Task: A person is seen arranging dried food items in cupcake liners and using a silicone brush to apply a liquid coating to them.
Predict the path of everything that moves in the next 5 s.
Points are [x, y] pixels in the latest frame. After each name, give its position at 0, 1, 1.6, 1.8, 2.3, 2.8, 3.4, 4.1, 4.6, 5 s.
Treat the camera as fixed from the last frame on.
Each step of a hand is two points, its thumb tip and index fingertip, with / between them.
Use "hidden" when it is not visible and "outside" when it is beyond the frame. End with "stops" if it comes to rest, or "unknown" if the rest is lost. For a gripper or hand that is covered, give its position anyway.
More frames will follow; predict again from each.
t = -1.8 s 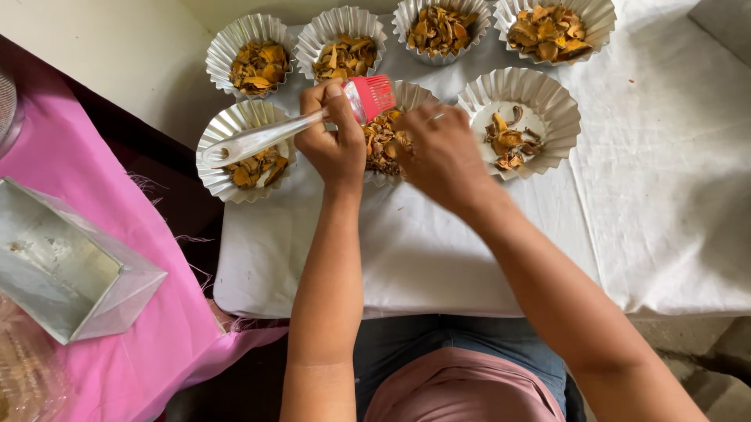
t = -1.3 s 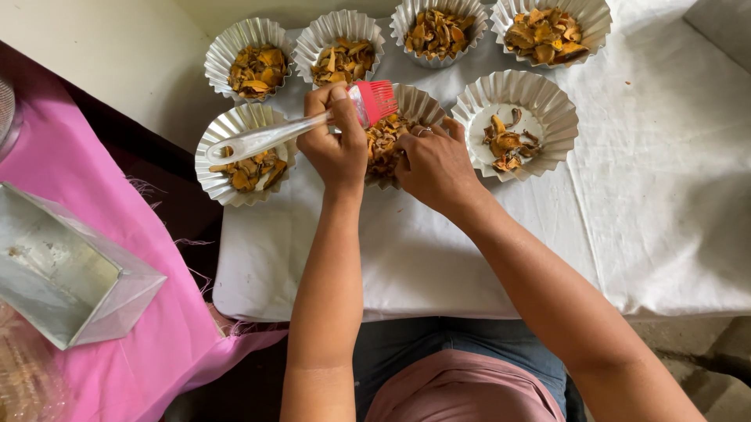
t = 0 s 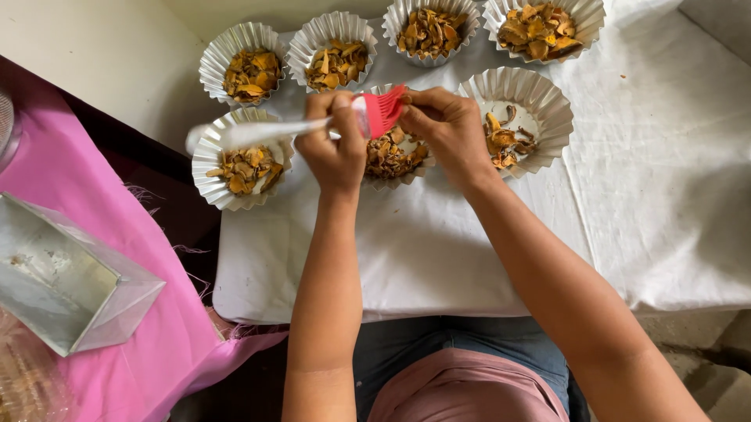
red silicone brush with clear handle: [299, 127] [285, 129] [285, 131] [285, 131] [284, 132] [280, 133] [274, 128] [271, 134] [268, 133] [292, 132]
dried orange-brown slice: hidden hidden hidden hidden [388, 122] [394, 105] [488, 76] hidden hidden hidden
left hand: [336, 97]/[348, 101] [310, 95]/[314, 85] [308, 94]/[307, 83] [307, 93]/[306, 82] [307, 95]/[308, 84] [313, 94]/[321, 91] [307, 96]/[315, 94] [297, 95]/[306, 91] [295, 94]/[305, 90] [331, 96]/[337, 93]
right hand: [396, 111]/[398, 96] [398, 139]/[406, 119] [401, 150]/[403, 155] [396, 140]/[392, 138] [390, 123]/[390, 118] [404, 97]/[406, 95] [492, 86]/[491, 76] [406, 131]/[406, 109] [401, 152]/[400, 154] [406, 106]/[402, 92]

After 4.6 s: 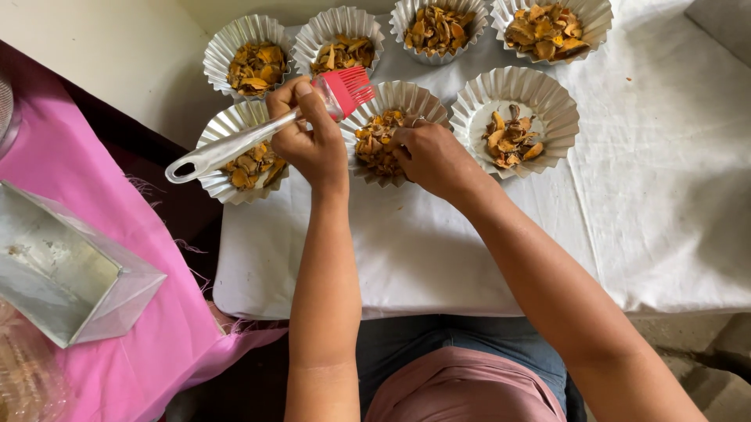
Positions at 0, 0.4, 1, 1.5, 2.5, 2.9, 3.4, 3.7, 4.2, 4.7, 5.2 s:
red silicone brush with clear handle: [272, 128] [296, 128] [314, 123] [302, 121] [297, 123] [314, 120] [306, 119] stops
dried orange-brown slice: hidden hidden hidden hidden [398, 117] [411, 101] [407, 100] hidden hidden hidden hidden
left hand: [300, 89]/[310, 85] [336, 92]/[342, 89] [347, 90]/[355, 89] [333, 87]/[342, 87] [333, 88]/[343, 86] [349, 89]/[356, 88] [336, 85]/[341, 83] [333, 88]/[338, 87] [331, 85]/[337, 83] [336, 84]/[340, 84] [337, 86]/[341, 86]
right hand: [404, 150]/[402, 153] [410, 104]/[407, 90] [423, 99]/[420, 86] [498, 109]/[502, 106] [403, 120]/[403, 112] [417, 93]/[421, 88] [413, 96]/[416, 92] [500, 113]/[498, 112] [407, 148]/[412, 133] [406, 157]/[409, 156] [405, 130]/[405, 124]

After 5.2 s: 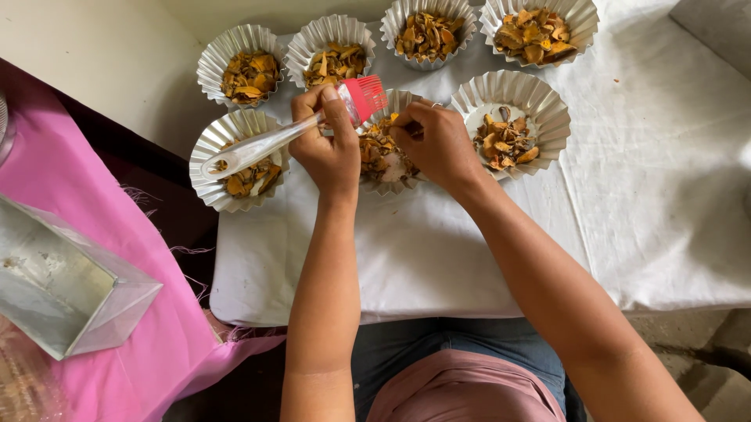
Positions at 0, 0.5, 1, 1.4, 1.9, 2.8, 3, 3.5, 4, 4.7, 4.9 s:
red silicone brush with clear handle: [297, 128] [296, 128] [293, 129] [298, 142] [294, 127] [288, 130] [289, 130] [282, 132] [288, 132] [297, 126] [281, 141]
dried orange-brown slice: [394, 117] [388, 115] [389, 111] [412, 100] [417, 104] hidden hidden hidden hidden hidden hidden
left hand: [328, 93]/[332, 92] [326, 91]/[331, 90] [323, 92]/[327, 89] [324, 104]/[333, 93] [332, 96]/[342, 94] [320, 94]/[328, 94] [322, 94]/[330, 95] [313, 93]/[320, 92] [319, 92]/[325, 94] [339, 93]/[349, 96] [315, 99]/[325, 95]
right hand: [397, 134]/[397, 128] [393, 133]/[394, 126] [392, 125]/[394, 122] [416, 93]/[419, 98] [407, 105]/[407, 107] [488, 127]/[496, 126] [493, 137]/[496, 138] [375, 168]/[376, 147] [398, 172]/[401, 172] [409, 104]/[404, 101] [404, 109]/[400, 103]

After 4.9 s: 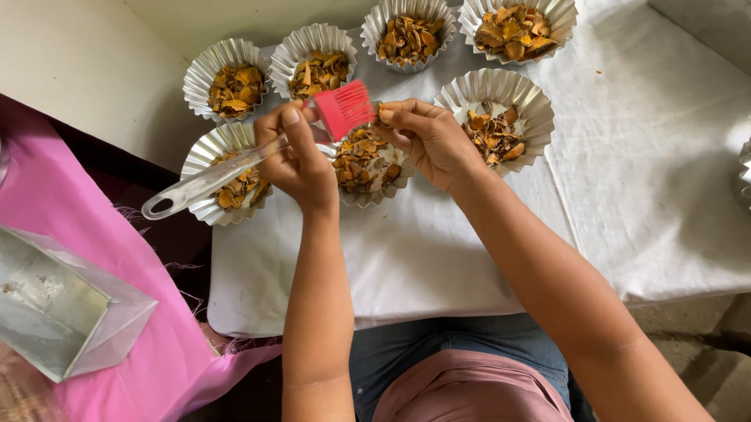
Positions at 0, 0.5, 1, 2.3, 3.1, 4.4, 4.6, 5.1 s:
red silicone brush with clear handle: [261, 154] [260, 149] [261, 146] [257, 153] [261, 150] [276, 149] [279, 144] [272, 145]
dried orange-brown slice: [381, 111] [382, 119] [420, 109] hidden hidden hidden hidden hidden
left hand: [292, 111]/[302, 105] [293, 113]/[305, 110] [289, 109]/[301, 112] [280, 108]/[289, 104] [286, 105]/[294, 104] [320, 111]/[329, 112] [314, 108]/[325, 112] [306, 106]/[315, 110]
right hand: [384, 114]/[381, 108] [380, 122]/[377, 114] [426, 110]/[424, 106] [367, 180]/[367, 155] [368, 161]/[368, 149] [383, 111]/[383, 95] [393, 102]/[393, 87] [502, 122]/[489, 120]

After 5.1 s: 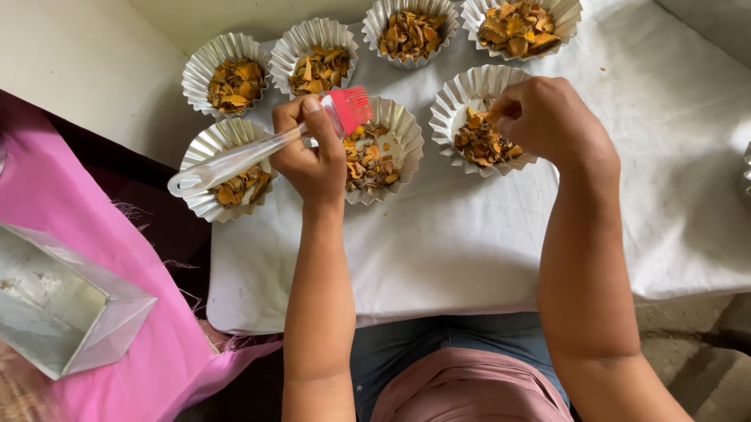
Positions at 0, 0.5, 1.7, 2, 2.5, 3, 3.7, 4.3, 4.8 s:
red silicone brush with clear handle: [273, 143] [264, 155] [259, 150] [292, 156] [320, 153] [299, 156] [284, 155] [268, 156] [272, 152]
dried orange-brown slice: hidden hidden [361, 139] [381, 118] [420, 78] [421, 71] [471, 113] hidden hidden
left hand: [308, 104]/[317, 108] [290, 107]/[299, 104] [287, 105]/[295, 102] [329, 111]/[336, 107] [350, 116]/[353, 108] [333, 114]/[332, 105] [311, 105]/[312, 99] [294, 105]/[298, 99] [299, 105]/[302, 100]
right hand: [506, 121]/[492, 119] [395, 138]/[395, 121] [366, 149]/[363, 139] [389, 114]/[383, 110] [417, 88]/[412, 80] [420, 81]/[413, 70] [452, 115]/[453, 103] [376, 178]/[374, 168] [371, 156]/[375, 147]

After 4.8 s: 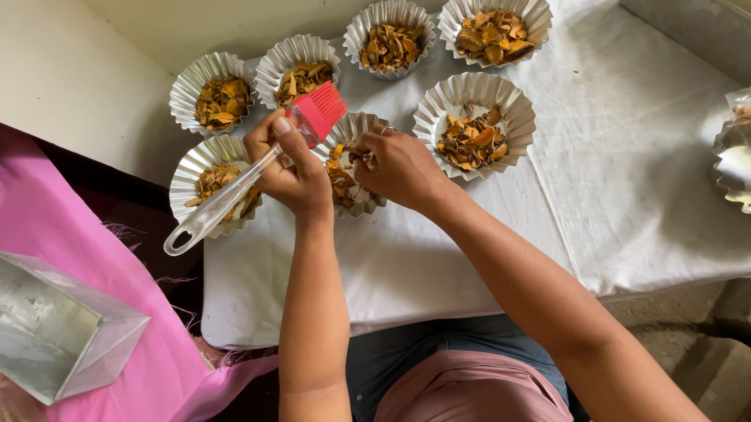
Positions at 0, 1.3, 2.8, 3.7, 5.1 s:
left hand: [282, 120]/[285, 115] [290, 119]/[299, 117] [264, 126]/[270, 119] [272, 120]/[278, 114] [271, 121]/[281, 118]
right hand: [358, 166]/[361, 156] [404, 122]/[403, 122] [358, 186]/[362, 173] [381, 189]/[389, 188] [375, 176]/[371, 166]

